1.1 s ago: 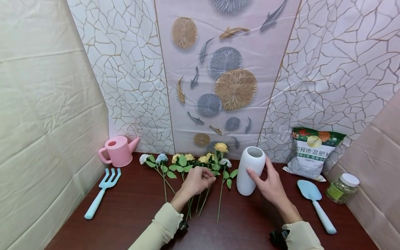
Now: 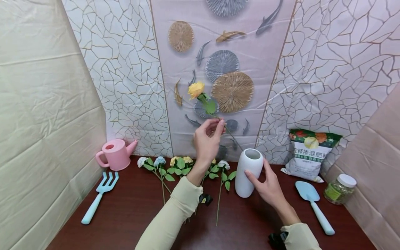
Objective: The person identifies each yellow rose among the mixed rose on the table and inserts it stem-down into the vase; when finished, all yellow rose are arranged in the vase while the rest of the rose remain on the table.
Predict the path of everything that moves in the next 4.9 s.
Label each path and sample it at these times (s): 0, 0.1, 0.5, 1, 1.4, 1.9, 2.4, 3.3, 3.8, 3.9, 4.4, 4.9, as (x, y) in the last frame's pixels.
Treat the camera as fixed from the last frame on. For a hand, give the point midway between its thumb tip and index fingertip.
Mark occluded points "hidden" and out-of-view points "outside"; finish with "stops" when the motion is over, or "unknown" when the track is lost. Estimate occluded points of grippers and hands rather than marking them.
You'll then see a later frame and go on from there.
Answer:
yellow rose: (216, 116) (221, 115) (240, 118) (256, 135) (256, 146) (258, 148) stops
yellow rose: (199, 178) (199, 178) (199, 178) (199, 178) (199, 178) (199, 178) (199, 178) (199, 178) (196, 185) (195, 185) (198, 181) (203, 167)
left hand: (227, 121) (232, 121) (249, 128) (257, 145) (256, 149) (253, 149) (209, 157) (202, 184) (202, 184) (203, 184) (204, 178) (209, 167)

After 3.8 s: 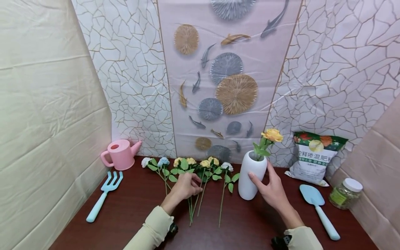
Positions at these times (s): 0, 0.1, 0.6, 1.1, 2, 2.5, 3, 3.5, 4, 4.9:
yellow rose: (201, 184) (200, 184) (203, 181) (208, 167) (227, 118) (243, 131) (249, 140) (252, 147) (250, 147) (249, 147)
left hand: (206, 185) (206, 185) (208, 180) (212, 168) (234, 123) (249, 137) (255, 147) (254, 148) (252, 149) (209, 170)

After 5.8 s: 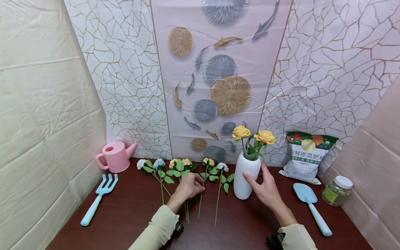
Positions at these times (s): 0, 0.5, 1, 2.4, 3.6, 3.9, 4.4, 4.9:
yellow rose: (204, 182) (203, 179) (207, 170) (232, 120) (255, 149) stops
left hand: (208, 185) (206, 183) (210, 174) (238, 130) (255, 150) (251, 149) (247, 147) (240, 151)

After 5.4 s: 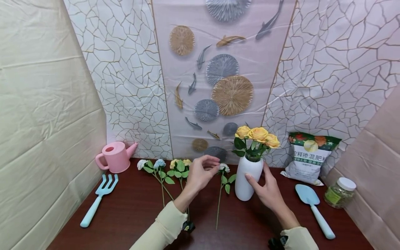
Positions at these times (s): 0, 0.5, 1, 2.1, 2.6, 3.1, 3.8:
yellow rose: (187, 172) (187, 172) (188, 185) (195, 176) (205, 163) (218, 139) (246, 124)
left hand: (223, 163) (194, 170) (193, 182) (201, 175) (210, 165) (224, 141) (249, 126)

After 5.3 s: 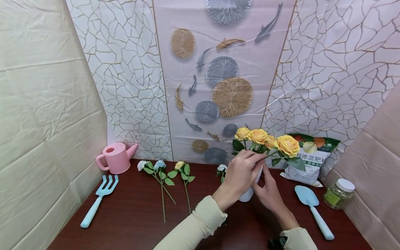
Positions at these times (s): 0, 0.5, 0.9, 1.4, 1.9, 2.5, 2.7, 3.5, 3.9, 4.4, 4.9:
yellow rose: (271, 155) (263, 158) stops
yellow rose: (186, 185) (186, 185) (186, 185) (186, 185) (186, 185) (186, 185) (186, 185) (189, 186) (194, 172) (201, 157) (210, 135)
left hand: (268, 158) (267, 158) (267, 157) (265, 157) (257, 166) (194, 167) (188, 173) (193, 184) (199, 171) (205, 156) (217, 137)

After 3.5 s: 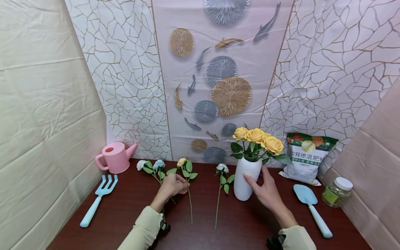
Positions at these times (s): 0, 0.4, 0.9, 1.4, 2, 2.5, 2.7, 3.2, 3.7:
yellow rose: (188, 185) (194, 172) (200, 156) (209, 134) (229, 137) (239, 145) (240, 146) (242, 150) (245, 152)
left hand: (192, 183) (198, 170) (205, 155) (216, 136) (234, 140) (245, 146) stops

